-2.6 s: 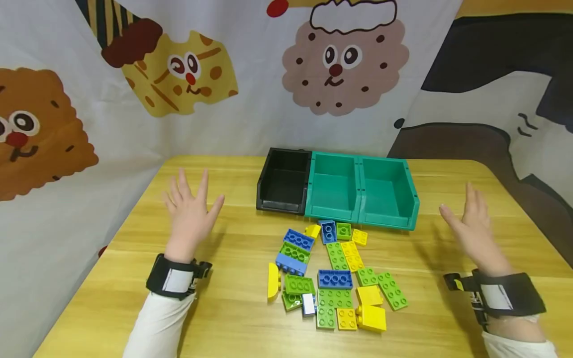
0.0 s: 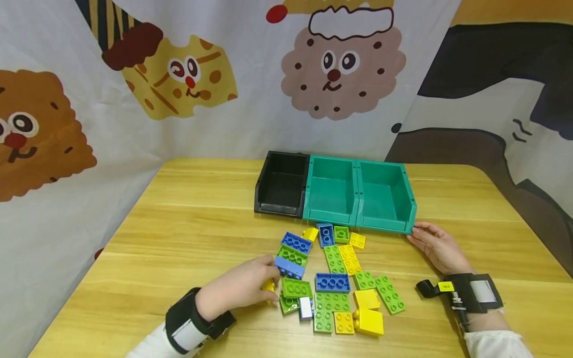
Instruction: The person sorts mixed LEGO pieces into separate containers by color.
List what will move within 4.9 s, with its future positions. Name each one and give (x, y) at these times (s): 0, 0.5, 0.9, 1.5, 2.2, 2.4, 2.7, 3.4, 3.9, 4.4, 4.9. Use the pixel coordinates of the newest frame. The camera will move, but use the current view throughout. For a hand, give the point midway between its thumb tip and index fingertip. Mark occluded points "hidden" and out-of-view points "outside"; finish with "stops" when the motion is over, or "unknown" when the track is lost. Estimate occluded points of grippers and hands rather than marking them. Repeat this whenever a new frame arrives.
yellow curved brick: (269, 286) (265, 289) (261, 280) (258, 258) (276, 189) (282, 187) (288, 192) (290, 195) stops
left hand: (280, 296) (275, 296) (264, 278) (259, 257) (277, 193) (282, 189) (286, 194) (293, 192) (299, 190) (306, 216) (298, 235)

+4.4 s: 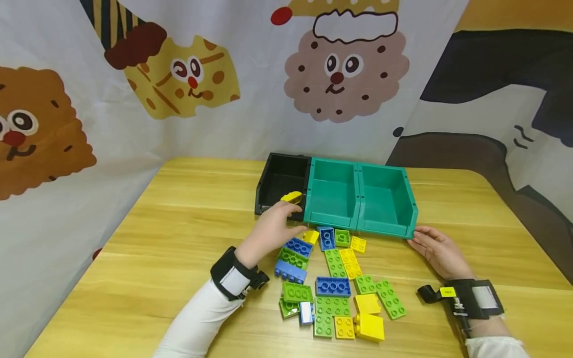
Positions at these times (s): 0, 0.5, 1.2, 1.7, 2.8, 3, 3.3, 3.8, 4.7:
blue rectangular brick: (290, 272) (290, 272) (290, 272) (292, 273) (293, 273) (294, 275) (296, 276) (296, 275) (291, 248)
left hand: (308, 219) (299, 237) (290, 269) (287, 272) (287, 271) (287, 272) (289, 274) (291, 275) (291, 251)

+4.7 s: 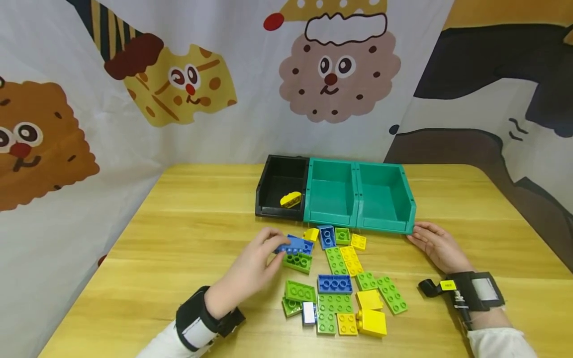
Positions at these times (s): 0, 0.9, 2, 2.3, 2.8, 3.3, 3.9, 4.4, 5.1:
blue rectangular brick: (290, 246) (320, 200) (332, 198) (332, 199) (329, 201) stops
left hand: (290, 249) (324, 200) (334, 207) (334, 208) (337, 213) (340, 211) (318, 232) (308, 241) (313, 261)

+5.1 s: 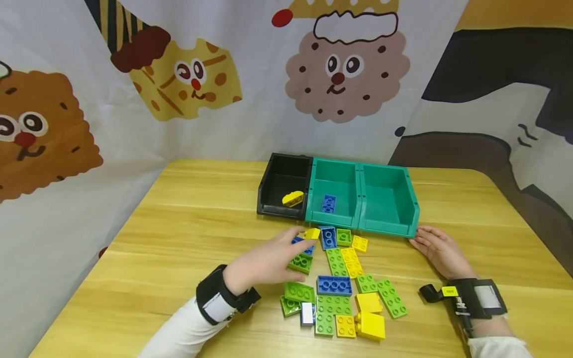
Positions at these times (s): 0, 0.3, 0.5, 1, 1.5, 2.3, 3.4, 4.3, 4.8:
green flat brick: (300, 292) (300, 292) (300, 292) (300, 295) (303, 295) (306, 286) (353, 230) (375, 202) hidden
left hand: (315, 261) (313, 273) (310, 284) (307, 301) (308, 301) (312, 288) (357, 228) (385, 201) (387, 206)

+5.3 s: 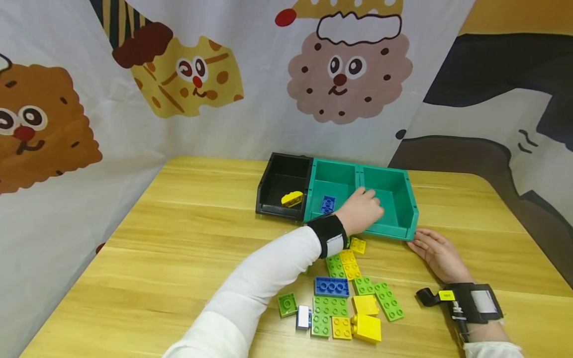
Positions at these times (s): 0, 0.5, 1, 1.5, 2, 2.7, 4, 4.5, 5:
left hand: (379, 217) (384, 215) (355, 213) (327, 218) (301, 227) (302, 248) (295, 267) stops

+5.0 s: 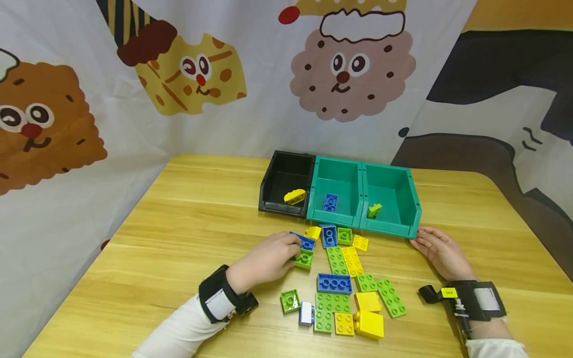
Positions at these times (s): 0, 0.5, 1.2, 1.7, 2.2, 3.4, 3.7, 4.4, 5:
green rectangular brick: (303, 259) (302, 252) (302, 246) (306, 234) (337, 207) hidden hidden (376, 207) (376, 207)
left hand: (300, 262) (299, 257) (301, 252) (307, 240) (337, 213) (394, 216) (385, 216) (388, 228) (381, 224)

